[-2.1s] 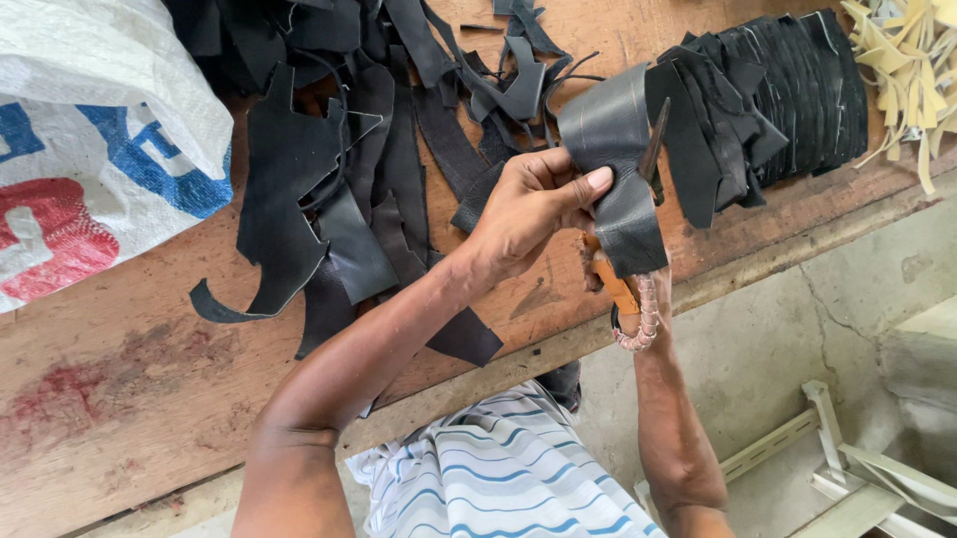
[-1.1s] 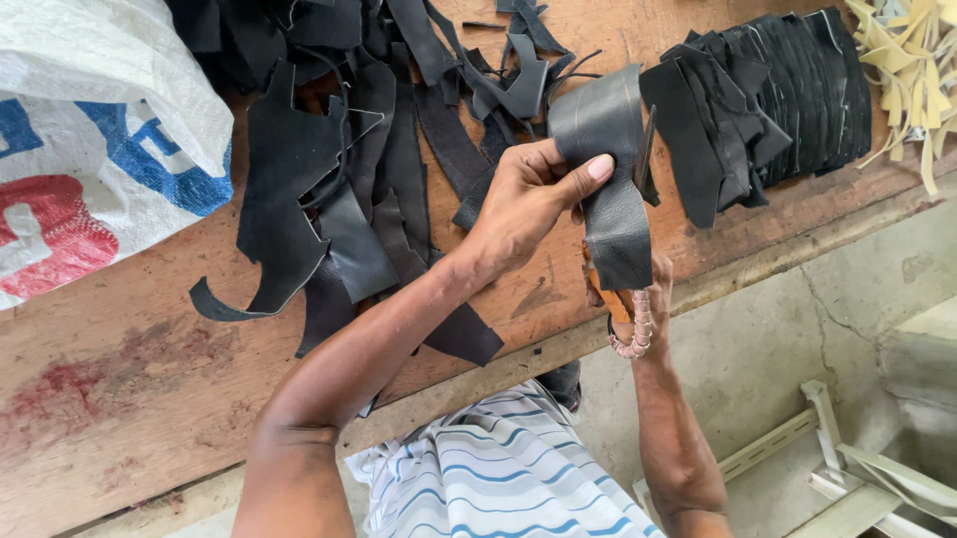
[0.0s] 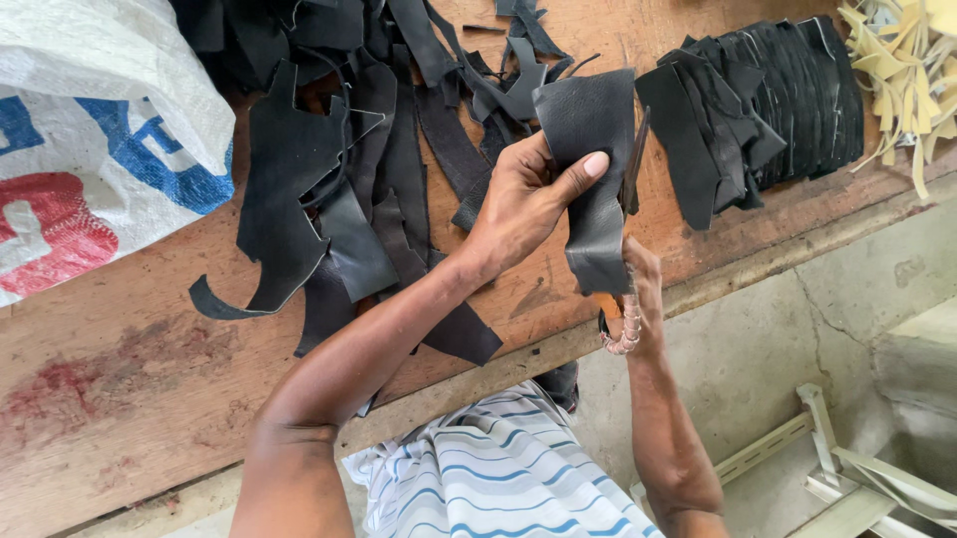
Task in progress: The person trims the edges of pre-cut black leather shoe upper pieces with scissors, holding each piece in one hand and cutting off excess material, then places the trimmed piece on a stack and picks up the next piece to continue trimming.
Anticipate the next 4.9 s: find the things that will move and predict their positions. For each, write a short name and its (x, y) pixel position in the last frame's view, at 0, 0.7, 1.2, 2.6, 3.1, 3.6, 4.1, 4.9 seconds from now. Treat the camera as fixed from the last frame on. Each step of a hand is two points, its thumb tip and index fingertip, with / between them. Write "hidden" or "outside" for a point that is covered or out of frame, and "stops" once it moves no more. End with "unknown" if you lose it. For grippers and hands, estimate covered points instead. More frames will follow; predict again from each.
orange-handled scissors: (628, 232) (626, 239) (623, 244) (619, 241) (610, 244) (621, 234) (632, 242) (640, 323)
black grained leather piece: (595, 172) (596, 174) (592, 180) (586, 192) (579, 196) (583, 194) (579, 197) (683, 132)
left hand: (598, 161)/(609, 141) (595, 154)/(607, 156) (591, 159)/(604, 159) (592, 159)/(603, 156) (589, 153)/(600, 148) (595, 159)/(605, 163) (593, 164)/(602, 148) (708, 181)/(731, 179)
right hand: (589, 264)/(583, 255) (590, 263)/(589, 258) (598, 260)/(588, 267) (591, 255)/(588, 247) (597, 254)/(584, 252) (604, 243)/(590, 247) (614, 258)/(599, 256) (603, 332)/(618, 320)

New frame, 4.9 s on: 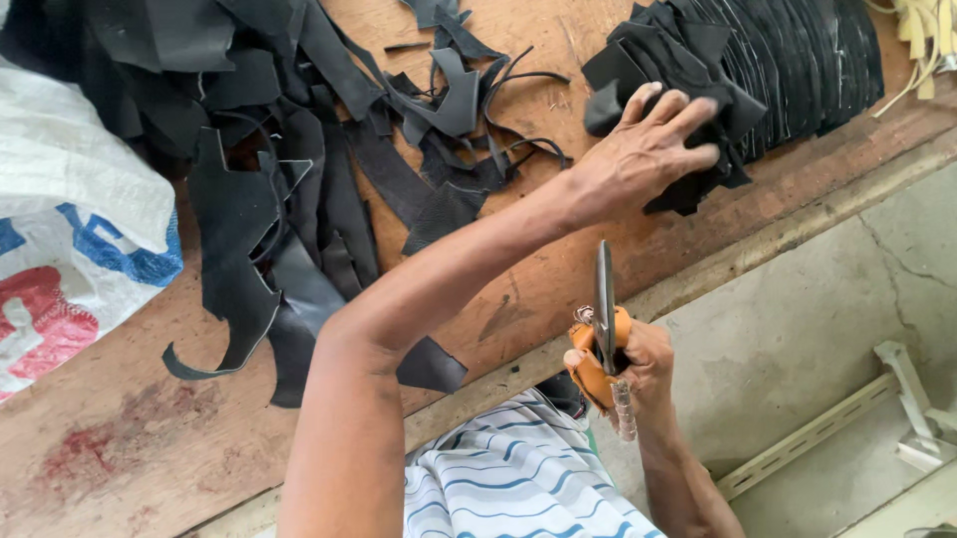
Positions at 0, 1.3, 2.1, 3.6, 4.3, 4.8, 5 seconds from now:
orange-handled scissors: (606, 336) (595, 325) (575, 269) (587, 268) (589, 271) (566, 288) (582, 268)
long curved black leather piece: (392, 179) (392, 179) (392, 179) (422, 196) (409, 109) (423, 125) (438, 152)
small textured leather scrap: (441, 220) (441, 220) (471, 224) (417, 30) stops
left hand: (675, 164)/(700, 159) (662, 208)/(656, 143) (451, 246)/(415, 210) (417, 224)/(443, 194) (406, 133)/(405, 97) (414, 153)/(425, 145) (438, 186)/(458, 189)
right hand: (567, 350)/(583, 335) (570, 342)/(569, 326) (547, 293)/(563, 301) (558, 289)/(566, 289) (565, 294)/(569, 283) (552, 318)/(545, 298) (567, 288)/(562, 274)

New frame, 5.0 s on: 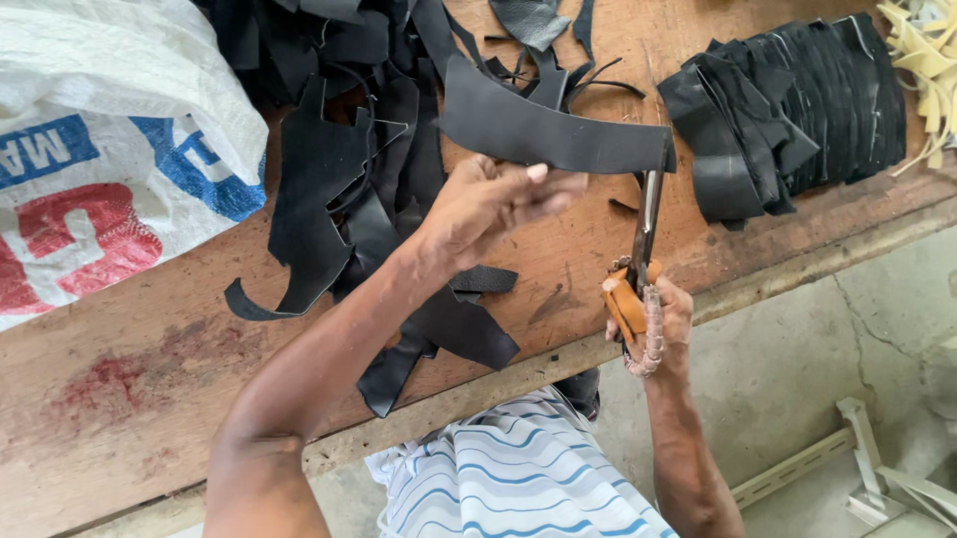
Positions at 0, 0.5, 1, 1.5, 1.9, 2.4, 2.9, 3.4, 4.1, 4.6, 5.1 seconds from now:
orange-handled scissors: (640, 269) (652, 275) (625, 278) (625, 281) (623, 276) (658, 281) (633, 272) (620, 265) (615, 261) stops
long curved black leather piece: (550, 134) (577, 205) (548, 234) (547, 247) (545, 263) (560, 174) (548, 84) (557, 89) (561, 95) stops
left hand: (545, 165)/(561, 171) (639, 202)/(647, 173) (601, 213)/(605, 204) (607, 227)/(611, 222) (602, 248)/(597, 250) (552, 161)/(536, 136) (567, 158)/(563, 101) (590, 173)/(563, 69) (583, 164)/(569, 82) stops
right hand: (624, 285)/(617, 274) (616, 302)/(622, 284) (599, 303)/(600, 278) (606, 306)/(598, 295) (595, 302)/(592, 291) (618, 310)/(618, 303) (603, 303)/(602, 280) (590, 290)/(593, 267) stops

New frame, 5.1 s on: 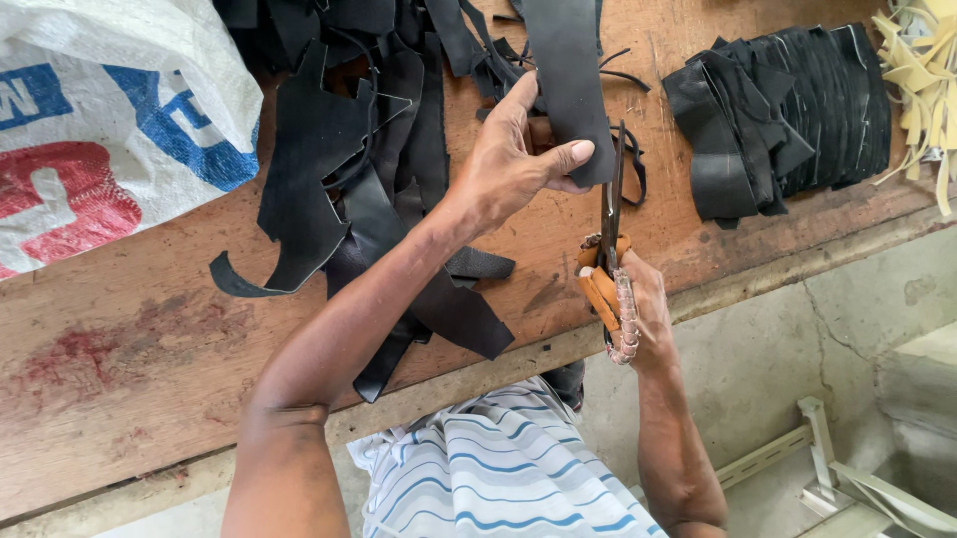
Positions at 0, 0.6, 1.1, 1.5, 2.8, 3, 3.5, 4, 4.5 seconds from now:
long curved black leather piece: (570, 78) (571, 75) (575, 79) (574, 80) (588, 86) (590, 85) (589, 88) (586, 86) (586, 101)
left hand: (588, 146)/(575, 65) (592, 143)/(572, 58) (591, 145)/(577, 66) (591, 150)/(576, 69) (593, 148)/(591, 94) (594, 148)/(592, 96) (592, 149)/(590, 103) (589, 150)/(588, 102) (592, 147)/(596, 108)

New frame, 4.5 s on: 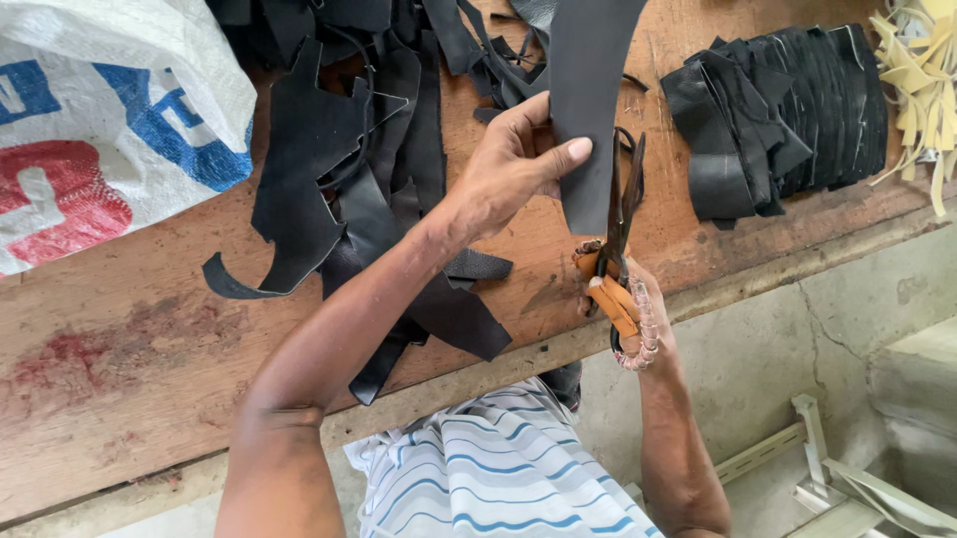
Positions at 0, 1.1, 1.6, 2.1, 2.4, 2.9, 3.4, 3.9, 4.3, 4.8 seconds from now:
long curved black leather piece: (585, 102) (590, 116) (588, 116) (594, 115) (610, 122) (608, 120) (608, 120) (604, 126) (606, 128) (618, 142)
left hand: (590, 148)/(594, 109) (595, 161)/(589, 122) (590, 161)/(583, 127) (588, 155)/(597, 142) (600, 166)/(609, 151) (596, 152)/(608, 156) (600, 150)/(609, 160) (594, 158)/(602, 170) (592, 163)/(605, 160) (600, 169)/(616, 168)
right hand: (600, 279)/(585, 261) (600, 269)/(589, 265) (586, 274)/(586, 268) (593, 268)/(585, 267) (593, 258)/(591, 260) (602, 249)/(588, 258) (600, 255)/(589, 260) (597, 268)/(586, 264) (601, 271)/(589, 268) (595, 264)/(589, 261)

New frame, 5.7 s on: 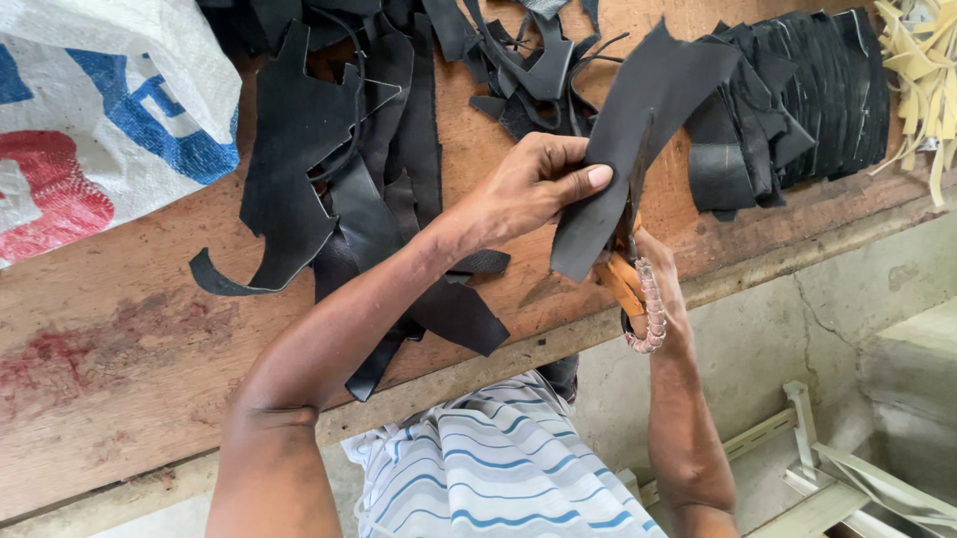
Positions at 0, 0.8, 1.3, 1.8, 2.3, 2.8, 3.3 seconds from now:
long curved black leather piece: (631, 139) (623, 149) (621, 153) (621, 148) (617, 144) (619, 149) (617, 157)
left hand: (611, 172)/(623, 176) (605, 160)/(605, 147) (610, 168)/(619, 151) (606, 173)/(626, 160) (603, 170)/(623, 162) (604, 171)/(624, 163) (607, 168)/(619, 172)
right hand: (604, 245)/(595, 228) (612, 246)/(594, 241) (630, 253)/(595, 254) (617, 242)/(593, 231) (615, 239)/(589, 238) (621, 256)/(598, 269) (615, 267)/(598, 278)

